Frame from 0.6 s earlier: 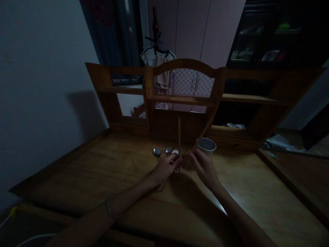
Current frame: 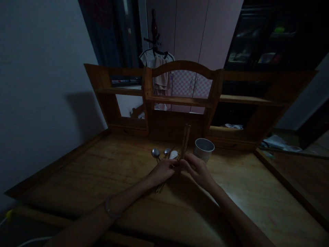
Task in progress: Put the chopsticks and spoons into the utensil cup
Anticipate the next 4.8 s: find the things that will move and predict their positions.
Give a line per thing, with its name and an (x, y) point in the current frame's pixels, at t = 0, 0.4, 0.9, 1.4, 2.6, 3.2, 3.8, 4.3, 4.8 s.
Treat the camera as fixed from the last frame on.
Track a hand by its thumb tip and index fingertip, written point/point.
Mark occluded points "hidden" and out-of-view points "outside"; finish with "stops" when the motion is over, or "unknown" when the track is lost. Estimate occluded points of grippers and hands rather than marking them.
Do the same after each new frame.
pair of wooden chopsticks: (185, 148) (187, 149) (187, 148) (186, 149) (186, 154) (182, 160) (218, 139) (194, 170) (189, 182)
left hand: (181, 168)/(184, 167) (183, 170)/(184, 171) (183, 171)/(184, 170) (183, 172)/(184, 172) (181, 169)/(184, 170) (178, 164)/(182, 165) (171, 153)/(172, 155) (162, 151)/(163, 151) (162, 157)/(161, 152)
right hand: (184, 161)/(184, 165) (186, 158)/(184, 161) (187, 158)/(185, 164) (187, 159)/(183, 150) (186, 163)/(183, 163) (185, 167)/(178, 161) (209, 146)/(207, 148) (193, 160)/(195, 165) (186, 169)/(189, 175)

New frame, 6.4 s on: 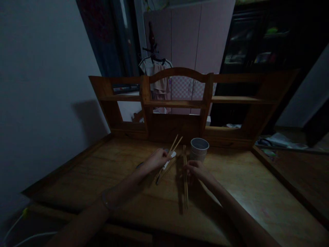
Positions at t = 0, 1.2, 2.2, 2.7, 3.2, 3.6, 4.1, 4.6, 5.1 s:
pair of wooden chopsticks: hidden (191, 153) (190, 152) (189, 154) (189, 155) (186, 164) (189, 168) (191, 153) (191, 155)
pair of wooden chopsticks: (168, 158) (180, 149) (183, 150) (182, 153) (183, 154) (179, 162) (181, 166) (184, 152) (184, 153)
long metal spoon: (144, 163) (149, 157) stops
left hand: (172, 157)/(167, 161) (186, 165)/(186, 162) unknown

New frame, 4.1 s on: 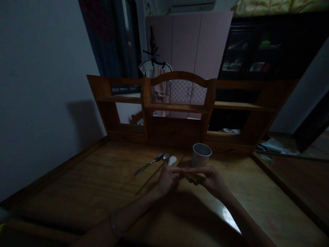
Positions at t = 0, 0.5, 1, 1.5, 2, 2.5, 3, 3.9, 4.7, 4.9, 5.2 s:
pair of wooden chopsticks: (193, 176) (195, 161) (195, 162) (195, 161) (194, 161) (194, 159) (196, 161) (194, 161) (195, 164) stops
pair of wooden chopsticks: (189, 176) (191, 161) (191, 162) (190, 161) (190, 161) (189, 159) (191, 161) (191, 161) (191, 164) stops
left hand: (188, 176)/(189, 172) (193, 182)/(193, 179) (194, 187)/(193, 182) (193, 186)/(193, 184) (192, 185)/(193, 183) (193, 183)/(192, 180) (193, 184)/(192, 183) (194, 183)/(194, 183) (197, 192)/(196, 189) stops
right hand: (190, 177)/(185, 171) (192, 171)/(189, 167) (191, 169)/(192, 172) (191, 172)/(188, 171) (191, 170)/(189, 172) (190, 170)/(193, 175) (191, 169)/(195, 177) (190, 169)/(189, 173) (191, 168)/(196, 178) stops

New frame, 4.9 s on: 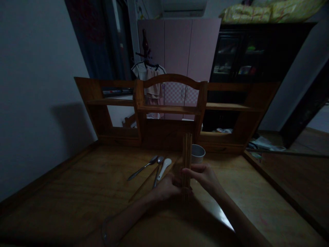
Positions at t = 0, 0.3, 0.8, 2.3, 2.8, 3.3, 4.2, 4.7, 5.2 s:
pair of wooden chopsticks: (189, 166) (189, 166) (189, 165) (192, 164) (197, 178) (215, 178) (214, 173) (212, 174) (204, 164)
pair of wooden chopsticks: (185, 166) (185, 166) (185, 165) (188, 164) (190, 182) (188, 187) (153, 171) (148, 173) (143, 179)
left hand: (192, 194)/(191, 191) (192, 194)/(190, 190) (191, 193)/(190, 190) (192, 194)/(188, 193) (191, 209)/(190, 210) (187, 210)/(187, 211) (147, 192)/(145, 194) (157, 173)/(151, 171) (199, 180)/(200, 185)
right hand: (185, 170)/(189, 178) (185, 171)/(188, 179) (184, 170)/(188, 178) (189, 165)/(187, 161) (204, 153)/(198, 150) (207, 151)/(204, 156) (224, 146)/(218, 146) (221, 146)/(215, 148) (212, 153)/(201, 149)

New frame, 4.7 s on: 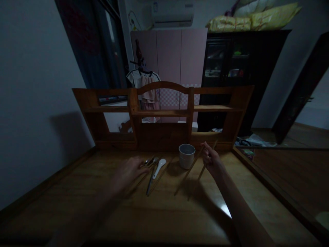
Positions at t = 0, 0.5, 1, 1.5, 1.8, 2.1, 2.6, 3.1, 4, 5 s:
pair of wooden chopsticks: (198, 168) (191, 159) (181, 160) (182, 159) (182, 160) (182, 160) (184, 160) (187, 157) (189, 141) (189, 140)
pair of wooden chopsticks: (143, 173) (138, 179) stops
left hand: (151, 171)/(146, 170) (188, 174)/(189, 178) (182, 172)/(184, 172) (184, 173)/(187, 175) (184, 174)/(187, 175) (184, 174)/(187, 177) (184, 176)/(187, 177) (185, 175)/(187, 173) (180, 171)/(181, 184) (181, 170)/(183, 182)
right hand: (205, 143)/(201, 145) (195, 149)/(187, 147) (183, 159)/(175, 153) (182, 158)/(176, 154) (181, 160)/(176, 153) (181, 160)/(177, 154) (183, 160)/(180, 159) (188, 156)/(186, 156) (187, 142)/(191, 146) unknown

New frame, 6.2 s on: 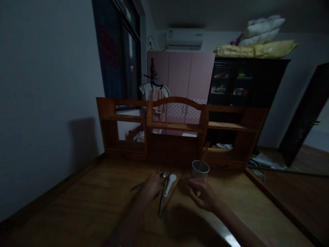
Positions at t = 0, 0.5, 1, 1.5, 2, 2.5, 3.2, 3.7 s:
pair of wooden chopsticks: (151, 189) (173, 174) (187, 177) (188, 177) (187, 175) (188, 174) (191, 184) (190, 185)
left hand: (160, 186)/(161, 182) (178, 169)/(176, 171) (189, 182)/(189, 180) (190, 186)/(191, 181) (190, 184)/(190, 180) (190, 185)/(190, 181) (190, 189)/(193, 184) (190, 189)/(195, 185)
right hand: (188, 190)/(185, 191) (190, 186)/(187, 186) (188, 189)/(186, 191) (189, 191)/(186, 195) (189, 191)/(188, 198) (189, 191)/(188, 198) (191, 190)/(184, 187) (192, 190)/(185, 187)

